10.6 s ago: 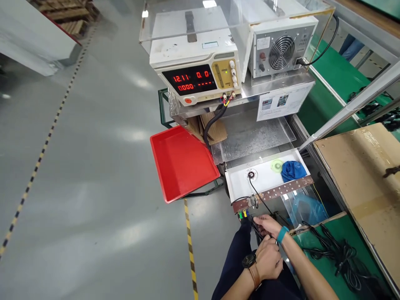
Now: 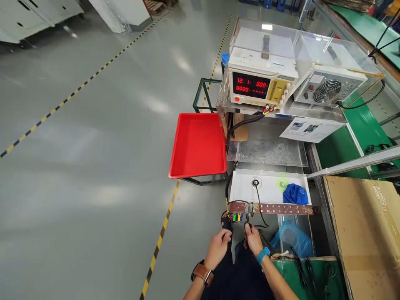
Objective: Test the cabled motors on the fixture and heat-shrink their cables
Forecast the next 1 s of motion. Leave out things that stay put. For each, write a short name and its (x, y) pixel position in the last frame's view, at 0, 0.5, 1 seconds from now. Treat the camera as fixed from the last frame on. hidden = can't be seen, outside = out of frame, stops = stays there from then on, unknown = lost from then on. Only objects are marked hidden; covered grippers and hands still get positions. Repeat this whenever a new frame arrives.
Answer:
small motor with black cable: (258, 221) (258, 216) (259, 211)

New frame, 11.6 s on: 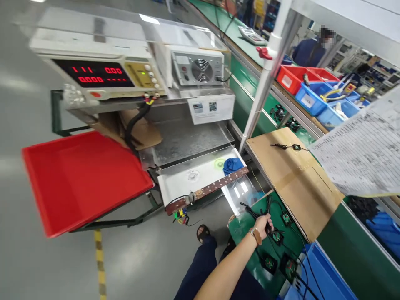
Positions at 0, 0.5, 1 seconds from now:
small motor with black cable: hidden (171, 216) (200, 199)

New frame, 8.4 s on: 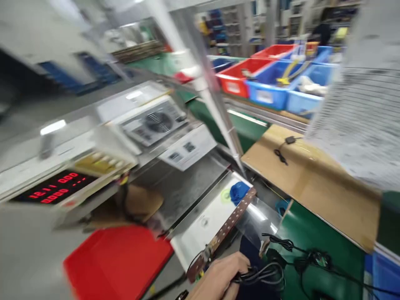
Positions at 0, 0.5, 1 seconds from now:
small motor with black cable: (257, 246) (203, 259) (211, 254)

